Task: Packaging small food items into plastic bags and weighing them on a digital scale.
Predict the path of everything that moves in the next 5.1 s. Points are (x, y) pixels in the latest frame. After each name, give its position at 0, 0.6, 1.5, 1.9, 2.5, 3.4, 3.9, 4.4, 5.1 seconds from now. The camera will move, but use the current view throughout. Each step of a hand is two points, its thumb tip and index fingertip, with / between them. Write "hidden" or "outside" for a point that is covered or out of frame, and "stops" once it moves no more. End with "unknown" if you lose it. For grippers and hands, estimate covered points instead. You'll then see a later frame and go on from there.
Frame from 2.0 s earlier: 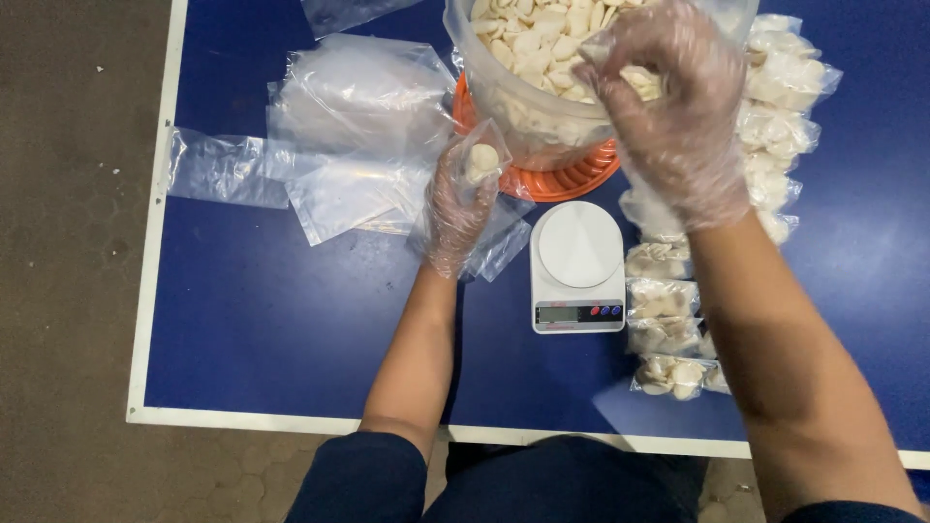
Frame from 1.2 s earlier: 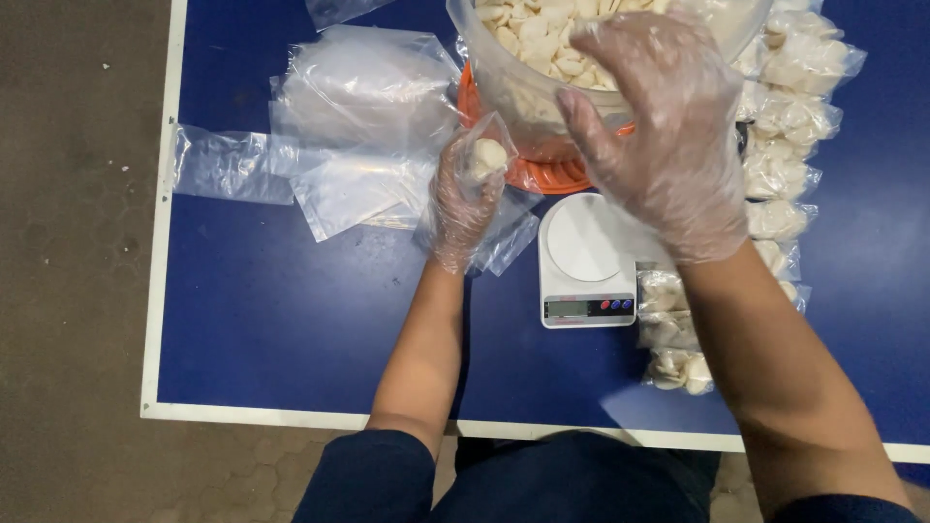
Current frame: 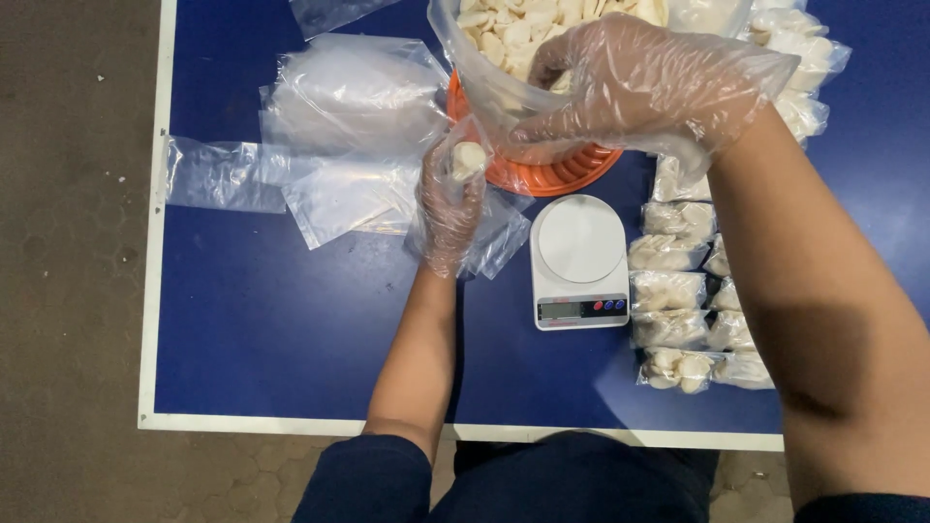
round white food slice: hidden (567, 28) (484, 151) hidden hidden hidden hidden hidden hidden
right hand: (533, 131)/(531, 102) (545, 51)/(563, 23) (505, 155)/(485, 138) (597, 84)/(579, 80) (542, 101)/(531, 93) (567, 71)/(558, 51) (526, 124)/(503, 124) (535, 42)/(546, 25) (528, 40)/(530, 33)

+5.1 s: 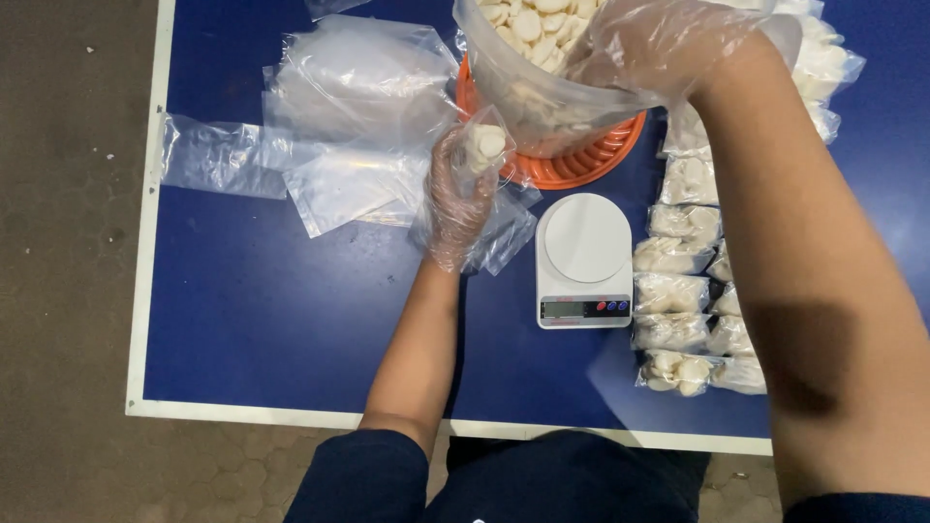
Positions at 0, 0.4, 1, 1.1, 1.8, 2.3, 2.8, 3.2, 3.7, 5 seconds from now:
small clear plastic bag of white slices: (485, 145) (485, 145) (487, 147) (484, 147) (475, 153) (555, 195) (650, 294) (717, 374) (767, 481) (695, 465)
left hand: (494, 166)/(464, 127) (492, 164)/(463, 127) (492, 167)/(465, 131) (493, 166)/(464, 131) (485, 184)/(466, 130) (547, 213)/(549, 161) (679, 329)/(699, 254) (722, 365)/(732, 312) (792, 486)/(797, 404) (717, 456)/(715, 424)
right hand: (554, 29)/(556, 22) (569, 24)/(582, 12) outside/(598, 6) (562, 73)/(573, 53) (495, 170)/(491, 140) (579, 220)/(560, 197) (672, 311)/(678, 306) (775, 404)/(825, 376) (836, 496)/(796, 458) (741, 482)/(747, 437)

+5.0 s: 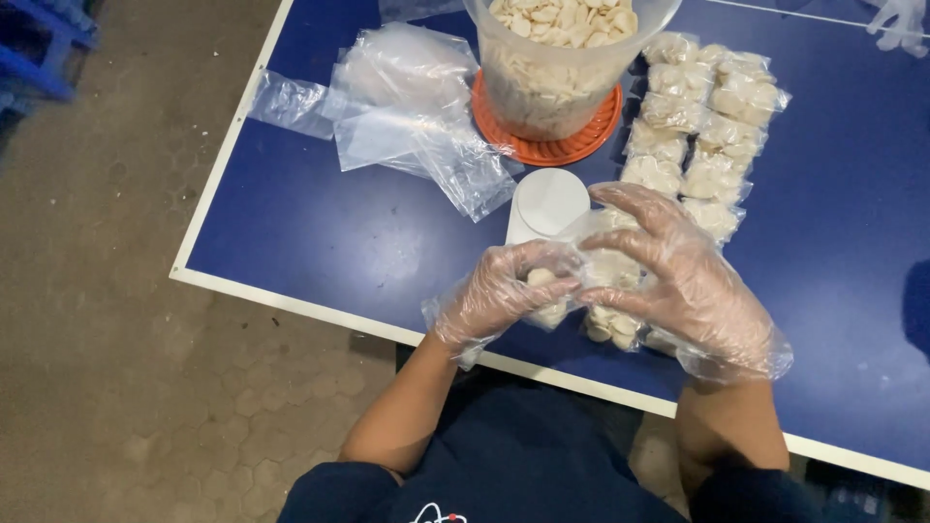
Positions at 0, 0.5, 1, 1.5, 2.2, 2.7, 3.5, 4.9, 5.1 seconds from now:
small clear plastic bag of white slices: (557, 286) (542, 267) (542, 255) (542, 218) (550, 217) (551, 216) (552, 218) (552, 226) (552, 232)
left hand: (576, 286)/(580, 267) (557, 275)/(554, 250) (556, 274)/(552, 239) (541, 220)/(558, 214) (560, 208)/(562, 193) (546, 184)/(550, 163) (553, 186)/(558, 150) (540, 191)/(543, 185) (554, 201)/(554, 191)
right hand: (586, 299)/(583, 246) (576, 272)/(583, 245) (586, 302)/(588, 257) (636, 208)/(637, 176) (559, 231)/(577, 195) (553, 249)/(554, 220) (546, 203)/(563, 181) (546, 221)/(553, 199) (554, 218)/(557, 208)

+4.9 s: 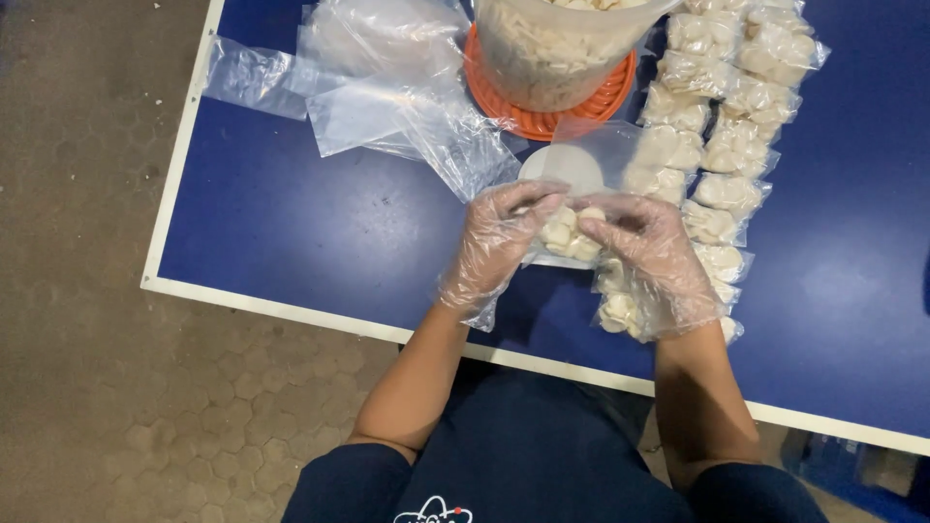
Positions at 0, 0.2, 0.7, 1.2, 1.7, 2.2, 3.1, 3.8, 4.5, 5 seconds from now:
small clear plastic bag of white slices: (574, 227) (574, 233) (568, 224) (579, 226) (581, 229) (579, 234) (577, 189) (571, 180) stops
left hand: (563, 192)/(565, 183) (580, 203)/(579, 189) (559, 189)/(560, 179) (567, 188)/(582, 182) (571, 189)/(583, 177) (577, 210)/(584, 193) (572, 199)/(559, 178) (480, 168)/(483, 189) (424, 196)/(424, 213) (422, 177)/(390, 153)
right hand: (568, 222)/(575, 194) (576, 217)/(578, 203) (573, 219)/(586, 176) (541, 234)/(552, 186) (534, 236)/(553, 194) (589, 207)/(591, 189) (612, 202)/(619, 178) (705, 205)/(689, 209) (732, 237)/(744, 275) (717, 207)/(785, 171)

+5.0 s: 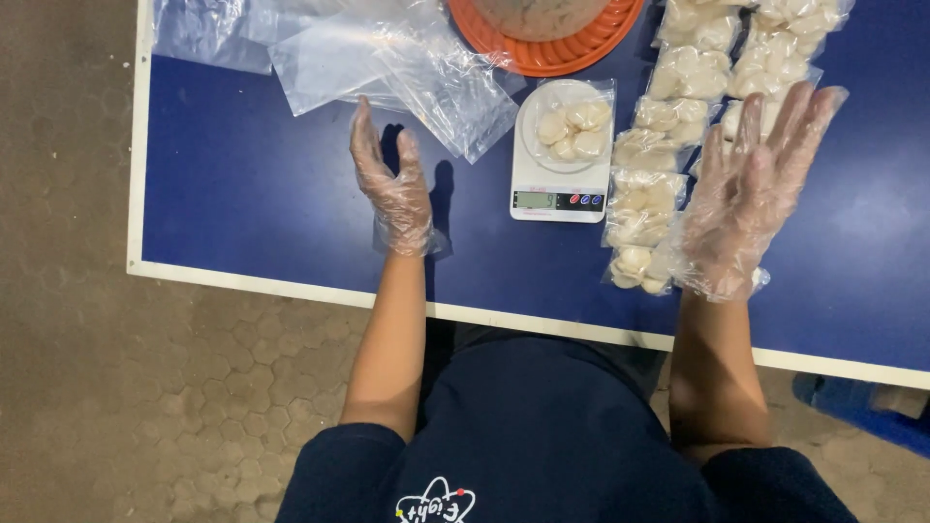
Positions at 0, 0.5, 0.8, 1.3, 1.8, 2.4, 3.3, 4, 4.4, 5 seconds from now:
small clear plastic bag of white slices: (574, 126) (574, 126) (574, 126) (570, 127) (601, 165) (546, 199) (551, 195) (560, 205) (572, 225) (578, 226)
left hand: (403, 135)/(364, 110) (390, 145)/(334, 117) (382, 143)/(389, 131) (410, 136)/(418, 123) (469, 159)/(507, 152) (532, 151)/(532, 139) (547, 203)/(537, 178) (559, 202)/(564, 169) (555, 206)/(544, 200) (553, 196)/(541, 195)
right hand: (751, 151)/(839, 100) (745, 144)/(797, 87) (670, 127)/(676, 179) (566, 153)/(598, 70) (604, 166)/(609, 147) (583, 227)/(605, 186) (556, 193)/(561, 185) (606, 220)/(567, 163) (618, 237)/(605, 230) (583, 287)/(651, 121)

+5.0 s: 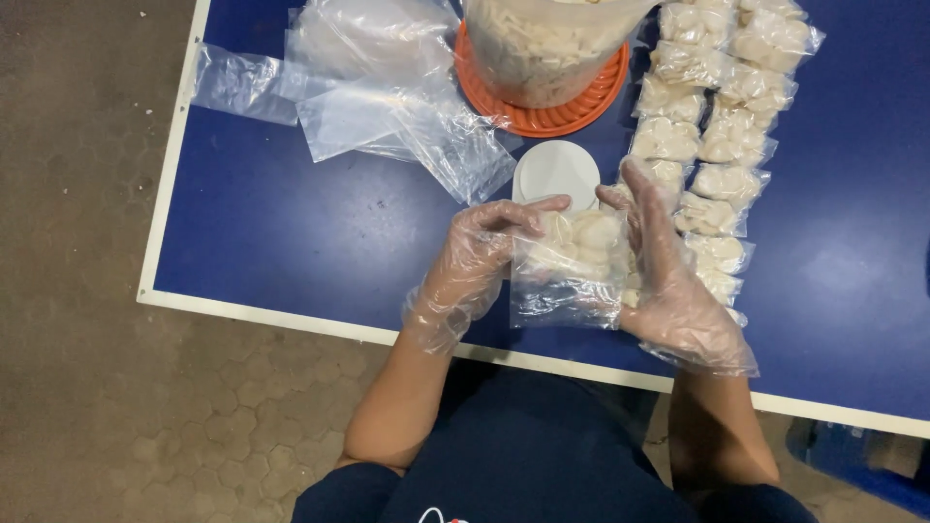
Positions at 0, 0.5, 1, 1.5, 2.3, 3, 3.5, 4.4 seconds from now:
small clear plastic bag of white slices: (571, 259) (576, 248) (573, 246) (573, 248) (567, 253) (563, 232) (572, 240) (682, 110)
left hand: (549, 232)/(539, 231) (567, 263)/(572, 206) (573, 240)/(572, 217) (568, 225)/(574, 208) (575, 235)/(573, 213) (560, 221)/(551, 190) (583, 220)/(572, 211) (468, 192)/(474, 184)
right hand: (576, 313)/(629, 172) (584, 272)/(582, 239) (570, 223)/(559, 225) (584, 232)/(579, 216) (572, 240)/(561, 217) (558, 240)/(563, 214) (595, 248)/(587, 248) (698, 129)/(706, 102)

